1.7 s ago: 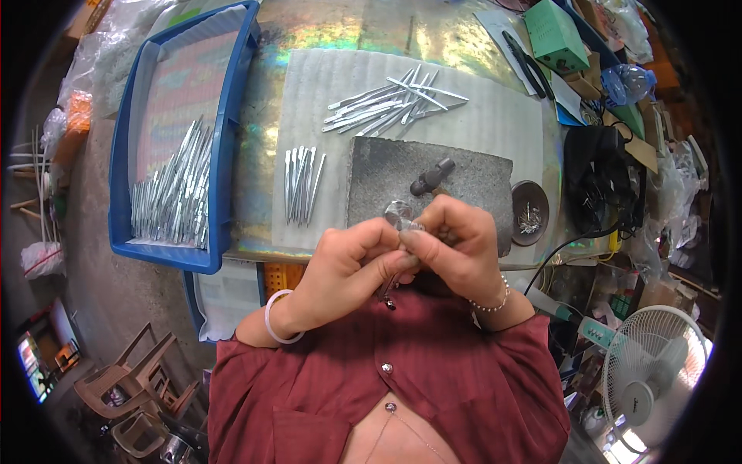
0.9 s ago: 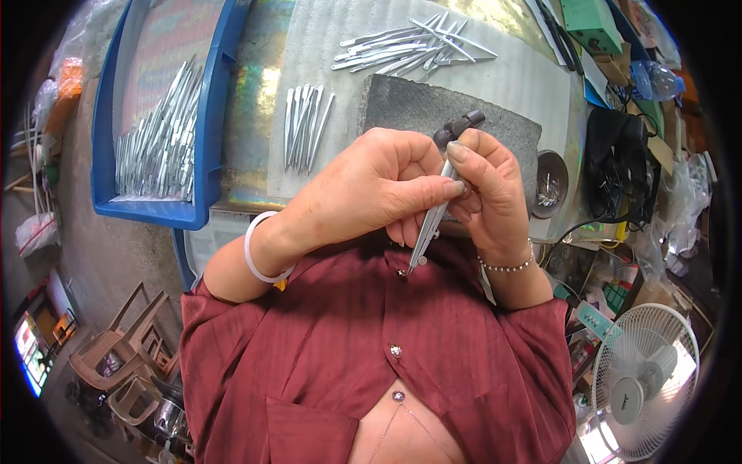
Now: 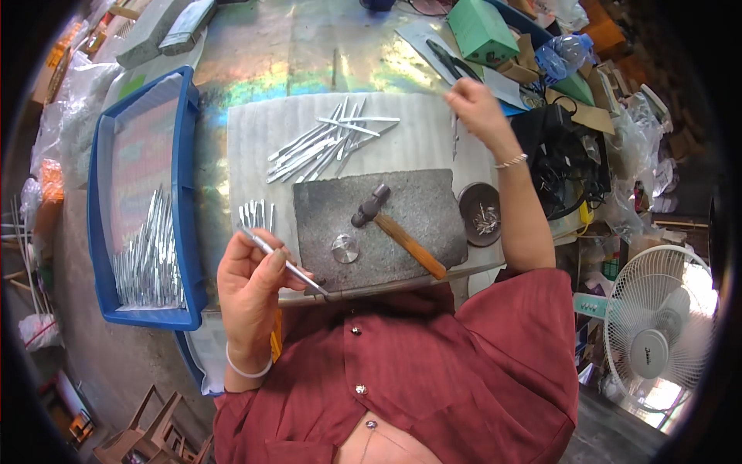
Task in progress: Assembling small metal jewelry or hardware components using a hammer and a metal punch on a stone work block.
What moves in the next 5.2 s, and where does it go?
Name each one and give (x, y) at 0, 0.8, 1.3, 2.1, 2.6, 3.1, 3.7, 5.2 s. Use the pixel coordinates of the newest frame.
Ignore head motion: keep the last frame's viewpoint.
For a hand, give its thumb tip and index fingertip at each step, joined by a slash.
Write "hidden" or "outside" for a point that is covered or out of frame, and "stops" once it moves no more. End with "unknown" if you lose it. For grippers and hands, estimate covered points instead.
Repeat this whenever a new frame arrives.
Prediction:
tapered silver metal leg: (282, 261) (349, 292) (347, 300) (346, 299) (347, 300) (344, 297) (345, 290) (343, 302)
left hand: (283, 253)/(280, 244) (349, 302)/(344, 293) (349, 300)/(351, 299) (350, 300)/(348, 298) (356, 307)/(349, 305) (345, 299)/(353, 295) (358, 307)/(337, 301) (342, 299)/(349, 295)
right hand: (449, 95)/(454, 102) (348, 278)/(342, 278) (345, 272)/(345, 275) (340, 273)/(340, 274) (346, 275)/(341, 276) (336, 274)/(337, 269) (347, 275)/(341, 272) (339, 275)/(345, 275)

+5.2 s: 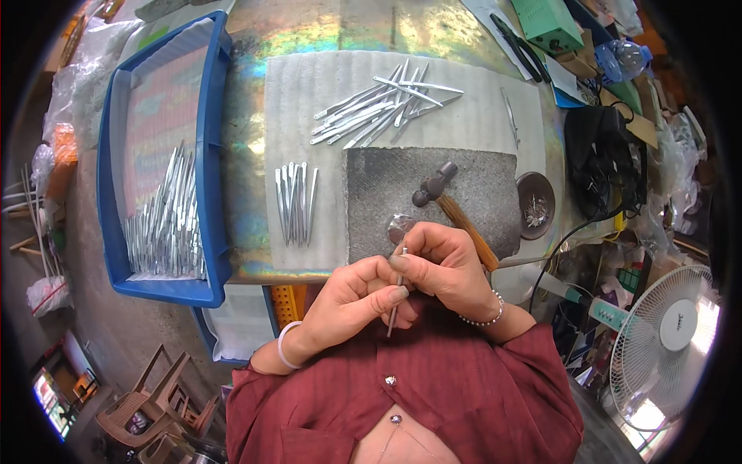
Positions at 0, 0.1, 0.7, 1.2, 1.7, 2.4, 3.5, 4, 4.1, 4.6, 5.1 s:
ball-peen hammer with wooden handle: (453, 212) (453, 212) (453, 212) (456, 212) (459, 221) (460, 217) (449, 214) (448, 196) (453, 197) (445, 215) (455, 219)
tapered silver metal leg: (397, 292) (398, 271) (261, 237) (281, 198) hidden hidden hidden hidden hidden hidden hidden
left hand: (396, 289)/(402, 284) (374, 280)/(384, 267) (263, 219)/(260, 208) (287, 188)/(275, 177) (468, 438)/(469, 442) unknown
right hand: (398, 262)/(403, 262) (402, 258)/(406, 256) (431, 261)/(431, 231) (462, 233)/(468, 203) (465, 243)/(468, 207) (465, 235)/(466, 201) (456, 236)/(459, 201) (468, 231)/(469, 196) (457, 232)/(456, 198) (449, 235)/(452, 203) (455, 236)/(462, 209)

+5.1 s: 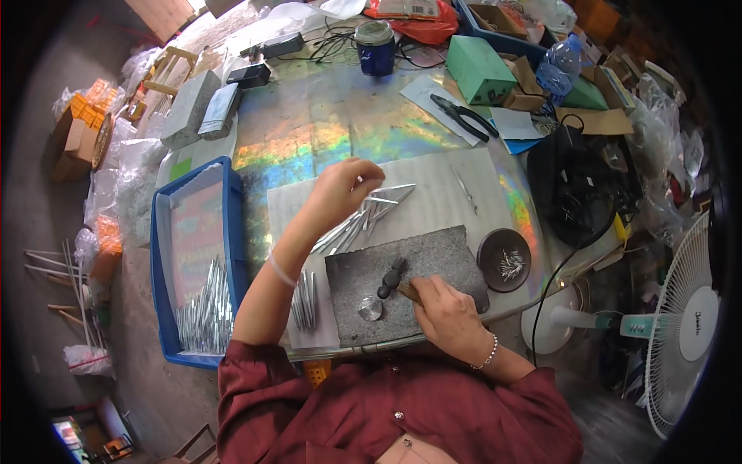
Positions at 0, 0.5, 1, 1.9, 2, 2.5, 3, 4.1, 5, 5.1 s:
ball-peen hammer with wooden handle: (412, 293) (406, 297) (516, 251) (503, 241) (506, 243) (524, 250) (459, 281) (409, 304) (377, 302) (387, 303)
tapered silver metal leg: hidden hidden (325, 260) (328, 323) (327, 324) (304, 329) (335, 309) (349, 309) (305, 314) (314, 313)
tiny metal pin: hidden hidden hidden hidden hidden (504, 264) (433, 307) (377, 314) (349, 323) (360, 320)
left hand: (376, 184)/(379, 178) (386, 184)/(381, 180) (326, 261)/(321, 256) (343, 323)/(345, 316) (342, 323)/(345, 316) (336, 323)/(338, 315) (347, 314)/(359, 309) (350, 309)/(365, 306) (324, 318)/(329, 314) (344, 319)/(345, 314)
right hand: (420, 307)/(418, 285) (416, 313)/(413, 287) (508, 259)/(514, 249) (507, 253)/(514, 250) (508, 256)/(515, 252) (509, 260)/(510, 252) (439, 301)/(441, 292) (379, 321)/(390, 308) (377, 321)/(374, 292) (382, 316)/(379, 289)

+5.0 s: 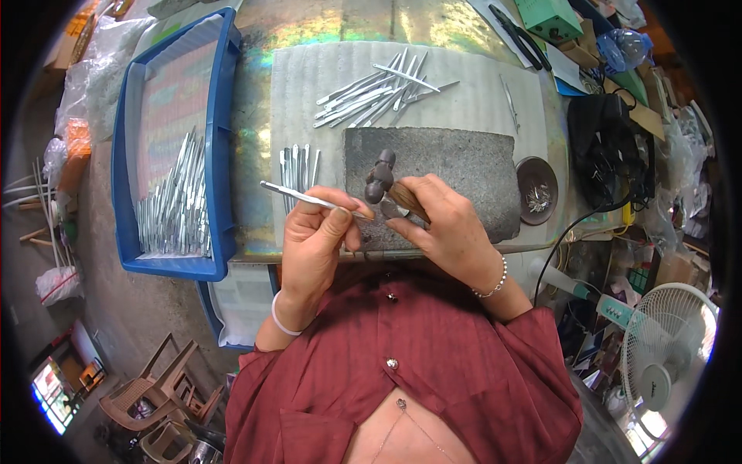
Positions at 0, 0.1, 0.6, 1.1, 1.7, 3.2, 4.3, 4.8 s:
ball-peen hammer with wooden handle: (405, 198) (420, 201) (450, 198) (450, 206) (451, 196) (490, 289) (602, 394) (472, 186)
tapered silver metal leg: (313, 200) (323, 200) (347, 206) (349, 210) (368, 220) (405, 223) (409, 223) (329, 184)
tiny metal pin: (373, 219) (384, 217) (396, 212) (396, 213) hidden hidden hidden (383, 219)
left hand: (340, 208)/(347, 203) (362, 212)/(365, 206) (380, 212)/(386, 210) (380, 212)/(384, 209) (386, 215)/(393, 207) (390, 220)/(403, 212) (390, 222)/(405, 214) (346, 192)/(365, 197)
right hand: (399, 222)/(404, 184) (408, 217)/(414, 181) (438, 215)/(440, 189) (435, 215)/(439, 188) (435, 218)/(438, 187) (489, 290)/(487, 248) (535, 375)/(529, 341) (482, 209)/(480, 169)

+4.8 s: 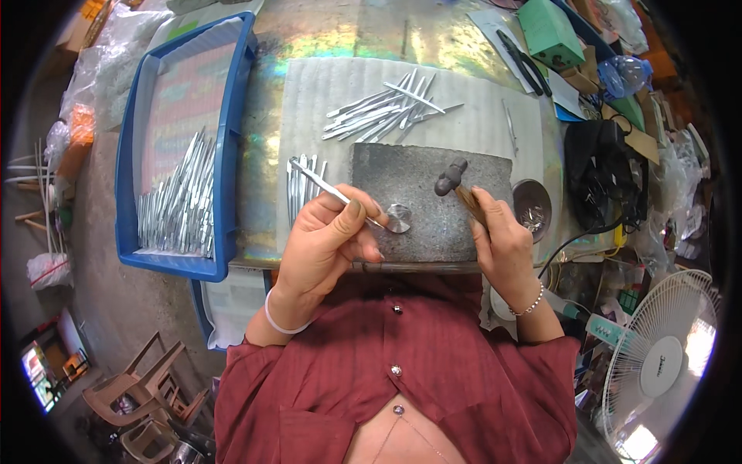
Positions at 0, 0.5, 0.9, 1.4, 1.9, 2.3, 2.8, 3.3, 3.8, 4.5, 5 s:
silver metal leg with side screw: (510, 128) (510, 128) (508, 107) (459, 258) (426, 234) (428, 236) (409, 257) (414, 260) (431, 250) (517, 137) (511, 128)
tapered silver metal leg: (336, 194) (357, 197) (365, 229) (410, 224) (403, 239) (407, 242) (404, 260) (407, 262) (425, 251) (352, 210) (427, 241)
left hand: (353, 202)/(370, 208) (372, 220)/(378, 201) (370, 227)/(381, 213) (402, 239)/(411, 215) (403, 249)/(405, 238) (411, 253)/(409, 244) (416, 234)/(408, 240) (431, 232)/(414, 239) (454, 224)/(434, 232) (343, 195)/(344, 188) (393, 230)/(397, 232)
right hand: (478, 226)/(478, 188) (514, 149)/(519, 131) (513, 116)/(516, 108) (458, 248)/(455, 242) (414, 245)/(425, 230) (418, 247)/(427, 235) (423, 204)/(434, 220) (431, 196)/(439, 215) (454, 190)/(459, 212) (512, 101)/(517, 104) (440, 244)/(429, 235)

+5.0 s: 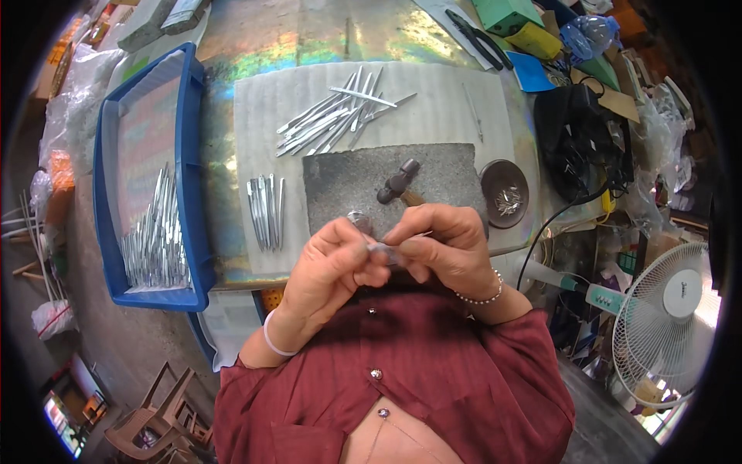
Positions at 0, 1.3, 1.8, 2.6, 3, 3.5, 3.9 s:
tapered silver metal leg: (386, 249) (369, 286) (360, 294) (362, 294) (373, 292) (372, 283) (368, 286)
left hand: (351, 243)/(356, 244) (372, 291)/(382, 275) (367, 302)/(378, 275) (374, 306)/(380, 267) (388, 304)/(388, 272) (378, 291)/(386, 280) (370, 290)/(381, 280)

